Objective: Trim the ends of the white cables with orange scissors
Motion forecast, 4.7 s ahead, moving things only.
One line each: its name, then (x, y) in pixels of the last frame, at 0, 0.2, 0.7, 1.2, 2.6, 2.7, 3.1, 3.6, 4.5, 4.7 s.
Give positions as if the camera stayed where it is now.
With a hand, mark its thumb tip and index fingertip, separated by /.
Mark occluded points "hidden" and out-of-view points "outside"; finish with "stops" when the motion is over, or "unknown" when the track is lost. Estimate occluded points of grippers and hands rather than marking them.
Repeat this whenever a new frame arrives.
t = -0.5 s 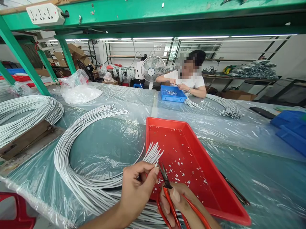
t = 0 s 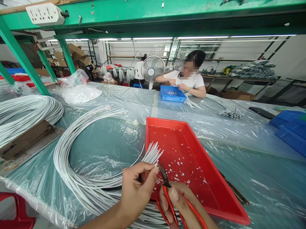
orange-handled scissors: (167, 186) (183, 173) (169, 184) (168, 185) (181, 171) (182, 170) (181, 167) (176, 166) (183, 164) (183, 165)
white cable: (154, 167) (157, 169) (154, 167) (154, 167) (158, 170) (158, 169) (160, 169) (158, 167) (163, 171) (163, 172)
left hand: (157, 168)/(160, 176) (159, 170)/(160, 179) (157, 169)/(158, 178) (156, 169)/(160, 176) (159, 175)/(165, 178) (159, 174)/(165, 179) (161, 174)/(169, 181) (158, 167)/(168, 177) (163, 172)/(168, 182) (161, 176)/(167, 178)
right hand: (165, 187)/(163, 209) (183, 171)/(175, 191) (166, 184)/(165, 208) (166, 184)/(164, 209) (161, 172)/(160, 171) (161, 171)/(161, 171) (160, 170)/(163, 172) (161, 169)/(164, 172) (165, 171)/(167, 175) (165, 174)/(167, 176)

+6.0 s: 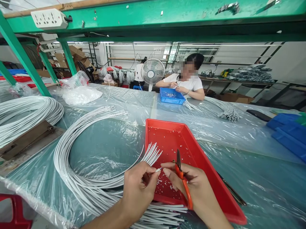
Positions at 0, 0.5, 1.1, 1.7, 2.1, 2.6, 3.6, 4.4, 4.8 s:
orange-handled scissors: (180, 173) (181, 172) (180, 173) (180, 174) (180, 171) (182, 168) (182, 178) (177, 183) (179, 177)
left hand: (156, 171)/(156, 177) (154, 172)/(156, 180) (154, 170)/(156, 180) (155, 173)/(157, 183) (157, 173)/(160, 180) (161, 174)/(165, 179) (164, 170)/(168, 185) (163, 173)/(168, 179) (162, 170)/(169, 177)
right hand: (163, 172)/(161, 170) (160, 178)/(160, 171) (159, 178)/(161, 171) (161, 178)/(164, 176) (162, 175)/(167, 177) (164, 171)/(165, 168) (165, 175)/(166, 177) (166, 173)/(167, 178) (164, 173)/(164, 172)

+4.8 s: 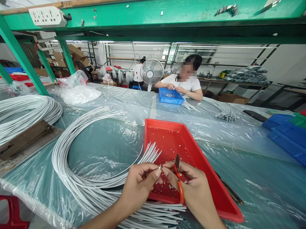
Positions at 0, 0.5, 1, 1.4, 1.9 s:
orange-handled scissors: (178, 176) (177, 178) (176, 180) stops
left hand: (162, 169)/(168, 176) (163, 172)/(168, 179) (160, 172)/(166, 177) (158, 172)/(162, 180) (158, 171)/(161, 177)
right hand: (163, 172)/(163, 171) (163, 176)/(164, 173) (166, 177)/(165, 176) (163, 181)/(164, 183) (163, 176)/(164, 178)

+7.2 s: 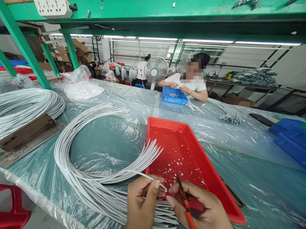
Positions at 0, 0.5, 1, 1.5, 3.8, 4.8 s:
orange-handled scissors: (185, 200) (178, 197) (171, 204) (191, 166) (192, 205) (184, 182)
white cable: (151, 178) (151, 187) (153, 177) (157, 176) hidden hidden
white cable: hidden hidden hidden hidden (162, 160) (166, 170)
left hand: (159, 179)/(164, 182) (162, 188)/(167, 185) (165, 180)/(169, 181) (167, 175)/(167, 185) (164, 158)/(167, 159) (172, 170)/(174, 182)
right hand: (168, 194)/(171, 198) (175, 192)/(173, 194) (176, 198)/(171, 196) (193, 168)/(194, 172) (191, 205)/(179, 199) (173, 181)/(194, 188)

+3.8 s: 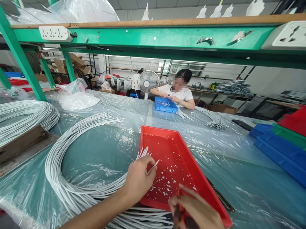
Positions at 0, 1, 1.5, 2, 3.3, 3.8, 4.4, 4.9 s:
orange-handled scissors: (180, 210) (174, 188) (176, 190) (177, 191) (175, 191) (181, 197) (183, 191) (182, 192)
white cable: (153, 167) (156, 177) (157, 179) (158, 181) (157, 179) (155, 174) (161, 183) (162, 183)
left hand: (155, 166)/(158, 167) (161, 176)/(164, 188) (162, 178)/(160, 194) (162, 181)/(162, 186) (160, 180)/(160, 189) (156, 176)/(159, 178) (163, 183)/(164, 189) (163, 184)/(166, 192)
right hand: (180, 210)/(169, 205) (164, 189)/(182, 194) (165, 196)/(183, 198) (166, 195)/(188, 200) (165, 190)/(187, 201) (165, 195)/(178, 202) (165, 187)/(162, 181) (166, 186)/(165, 183)

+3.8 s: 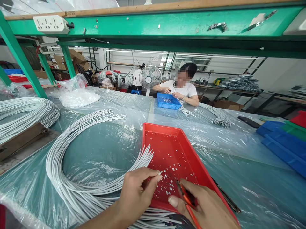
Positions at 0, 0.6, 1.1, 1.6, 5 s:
orange-handled scissors: (186, 199) (188, 194) (187, 195) (188, 190) hidden
white cable: (158, 174) (165, 183) (165, 184) (166, 183) (145, 179)
left hand: (159, 177)/(162, 179) (167, 184)/(167, 190) (166, 186)/(170, 194) (166, 183)/(172, 195) (148, 178)/(154, 189)
right hand: (169, 197)/(182, 204) (168, 188)/(166, 182) (170, 187)/(168, 184) (167, 189)/(166, 186) unknown

